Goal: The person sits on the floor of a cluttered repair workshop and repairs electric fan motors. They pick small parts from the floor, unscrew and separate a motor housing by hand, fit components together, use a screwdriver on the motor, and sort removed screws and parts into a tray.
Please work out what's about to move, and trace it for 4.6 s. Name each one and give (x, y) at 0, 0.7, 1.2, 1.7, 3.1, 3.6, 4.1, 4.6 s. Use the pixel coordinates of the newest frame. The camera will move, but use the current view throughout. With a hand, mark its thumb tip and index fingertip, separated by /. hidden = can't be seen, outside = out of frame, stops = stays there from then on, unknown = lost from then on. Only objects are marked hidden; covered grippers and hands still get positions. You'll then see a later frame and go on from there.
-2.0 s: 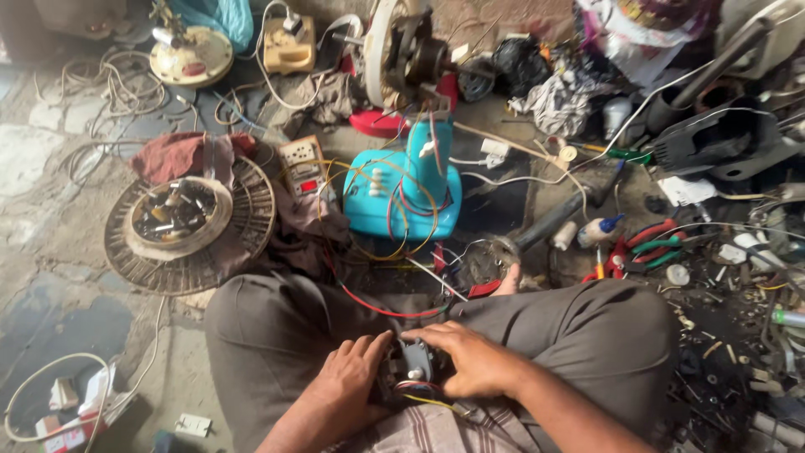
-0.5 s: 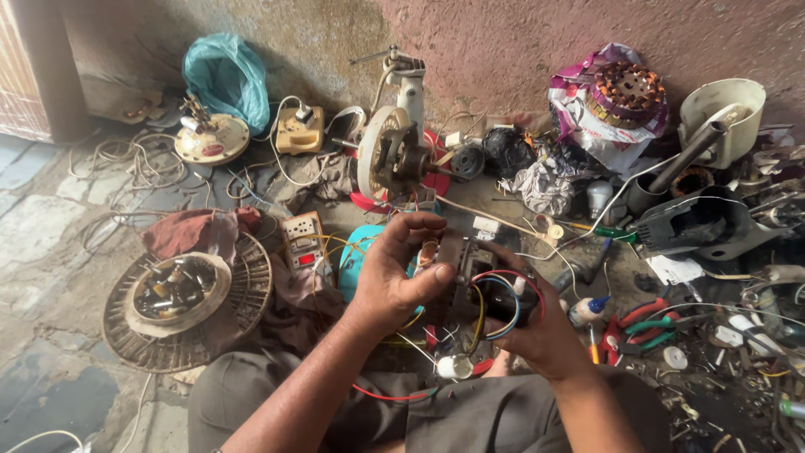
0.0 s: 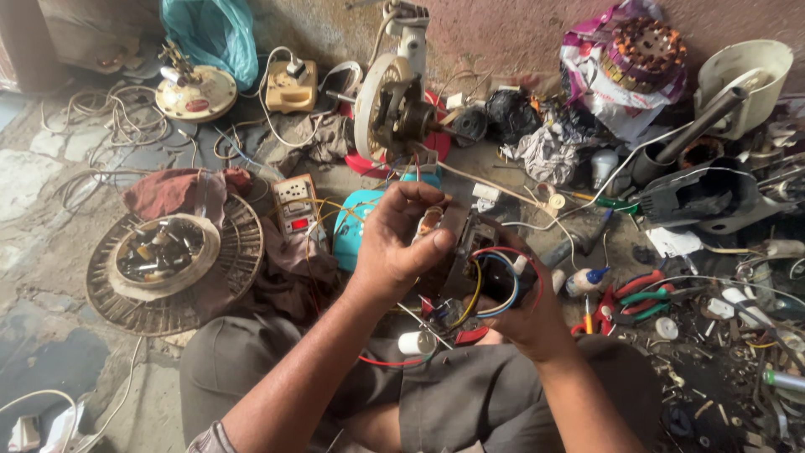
dark fan motor with coloured wires: (468, 258) (451, 255) (445, 259) (450, 266) (437, 115) (424, 109) (406, 99) (401, 98)
left hand: (447, 238)/(435, 199) (399, 193)/(419, 202) (393, 200)/(412, 208) (402, 212)/(415, 215) (368, 41)/(379, 31) (369, 38)/(379, 27) (359, 38)/(372, 23) (356, 40)/(367, 22)
right hand: (467, 306)/(482, 223) (459, 303)/(470, 231) (456, 299)/(467, 236) (443, 319)/(470, 231) (446, 164)/(467, 93) (433, 157)/(455, 85) (416, 153)/(438, 77) (407, 145)/(432, 70)

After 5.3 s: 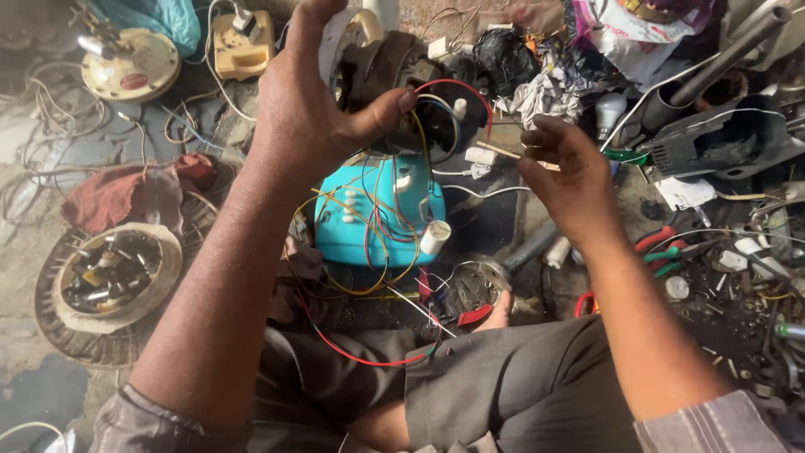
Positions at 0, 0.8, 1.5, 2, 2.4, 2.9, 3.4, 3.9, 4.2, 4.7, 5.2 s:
dark fan motor with coloured wires: (400, 94) (394, 92) (390, 90) (380, 18) (388, 27) (382, 16) (353, 25) stops
grey metal pipe with flanged ends: (531, 248) (531, 248) (531, 248) (532, 177) (529, 172) (520, 169) stops
right hand: (517, 165)/(530, 117) (679, 312)/(681, 303) (484, 256)/(488, 234) (490, 199)/(500, 177) (498, 207)/(508, 186) (518, 239)/(521, 215) (660, 279)/(651, 247) (722, 436)/(722, 411) (732, 445)/(725, 417) (452, 229)/(459, 217) (453, 218)/(460, 208)

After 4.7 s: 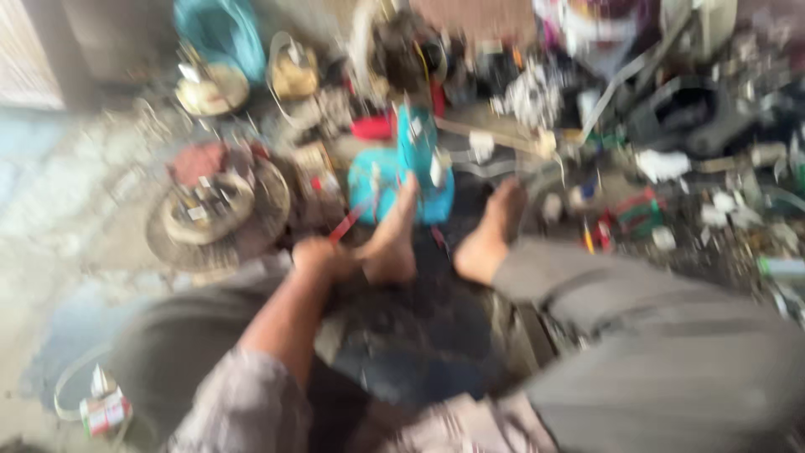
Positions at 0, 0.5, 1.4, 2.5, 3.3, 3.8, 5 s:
small white bottle with blue nozzle: (580, 196) (580, 196) (580, 196) (580, 196) (580, 196) (542, 89) (532, 105)
red-handled pliers: (631, 210) (631, 210) (631, 210) (631, 210) (631, 210) (631, 210) (657, 148)
green-handled pliers: (641, 220) (641, 220) (641, 220) (641, 220) (641, 220) (641, 220) (674, 163)
left hand: (375, 257)/(340, 249) (447, 361)/(416, 336) (433, 237)/(428, 211) (412, 257)/(419, 238) (401, 258)/(403, 241) (404, 261)/(405, 246) (411, 231)/(409, 222)
right hand: (473, 206)/(478, 199) (474, 205)/(480, 199) (502, 138)/(505, 148) (503, 109)/(518, 103) (579, 156)/(587, 140) (527, 113)/(549, 102) (597, 179)/(599, 172)

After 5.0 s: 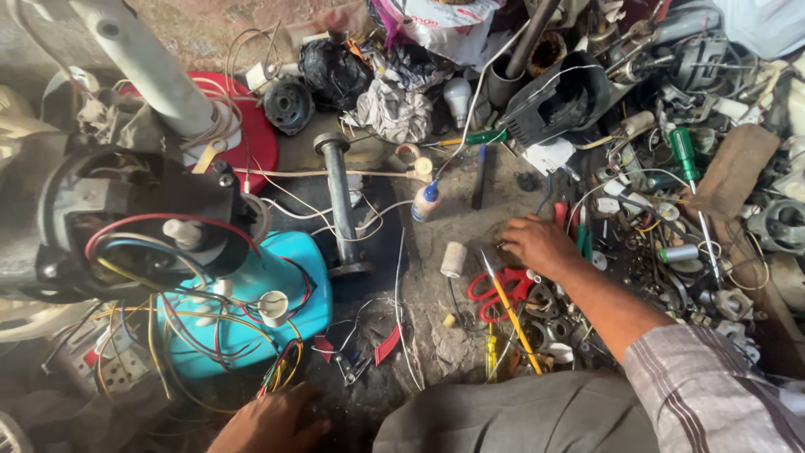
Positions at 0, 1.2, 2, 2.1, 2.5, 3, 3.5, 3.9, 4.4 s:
dark fan motor with coloured wires: (138, 220) (150, 199) (113, 175) (112, 176) (98, 180) (106, 176) (50, 185) (57, 200) (57, 200)
red-handled pliers: (561, 216) hidden hidden hidden hidden hidden hidden (531, 219) (531, 219)
green-handled pliers: (582, 237) hidden hidden hidden hidden hidden hidden (550, 240) (550, 240)
left hand: (323, 426)/(313, 395) outside outside outside outside outside outside (166, 447)/outside (56, 282)/outside
right hand: (505, 249)/(503, 237) (216, 100)/(221, 89) (182, 108)/(178, 90) (178, 105)/(185, 92) (172, 95)/(189, 100) (174, 85)/(194, 97) (181, 5)/(207, 25) (273, 364)/(248, 342) (255, 268)/(256, 259)

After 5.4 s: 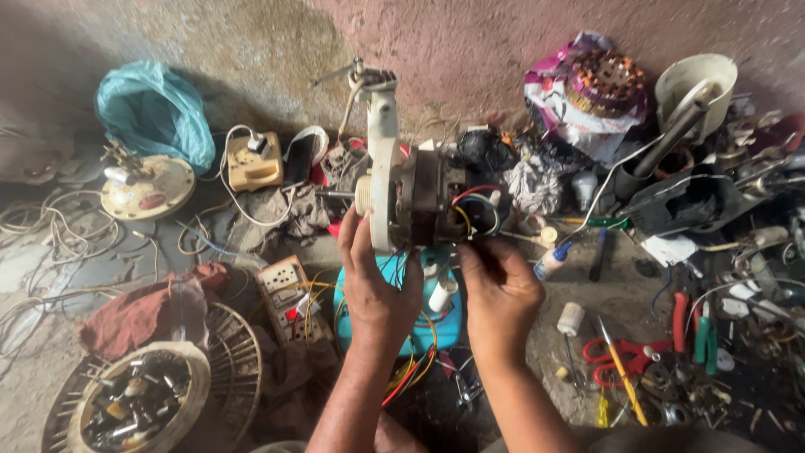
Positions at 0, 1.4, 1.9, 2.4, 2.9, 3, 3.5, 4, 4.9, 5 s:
dark fan motor with coloured wires: (440, 199) (412, 181) (413, 182) (406, 184) (389, 185) (402, 181) (395, 174) stops
screwdriver with translucent yellow handle: (602, 408) hidden hidden hidden (472, 359) (476, 347) (507, 259) (466, 226) (460, 224) (461, 220)
left hand: (412, 254)/(364, 211) (429, 233)/(340, 184) (428, 235)/(352, 191) (418, 233)/(350, 184) (407, 234)/(331, 189) (409, 233)/(335, 184) (402, 226)/(333, 175) stops
right hand: (464, 253)/(471, 247) (568, 391)/(567, 379) unknown

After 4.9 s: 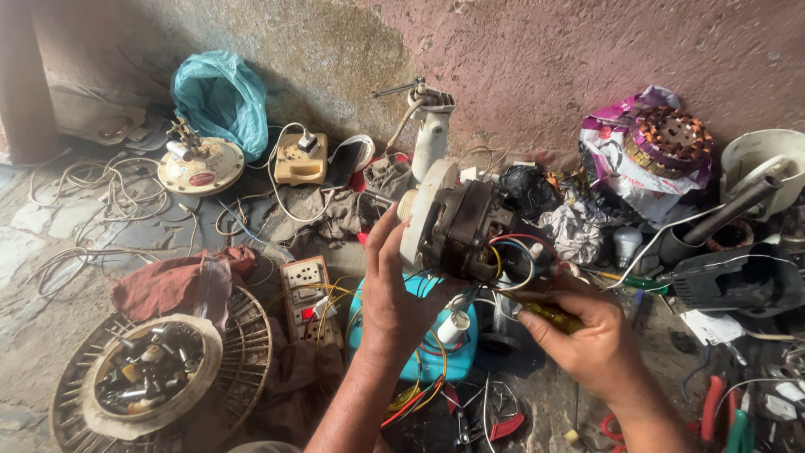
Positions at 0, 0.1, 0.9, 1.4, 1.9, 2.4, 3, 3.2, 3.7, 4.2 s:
screwdriver with translucent yellow handle: (543, 311) (543, 305) (547, 293) (547, 309) (540, 313) (540, 311) (549, 322) (539, 320) (535, 321) hidden
right hand: (528, 317)/(525, 298) (529, 317)/(522, 301) (527, 301)/(530, 300) (519, 309)/(525, 282) (518, 318)/(527, 293) (518, 312)/(525, 287) (528, 327)/(532, 311) (516, 323)/(522, 307) (513, 319)/(528, 311) (519, 304)/(526, 312)

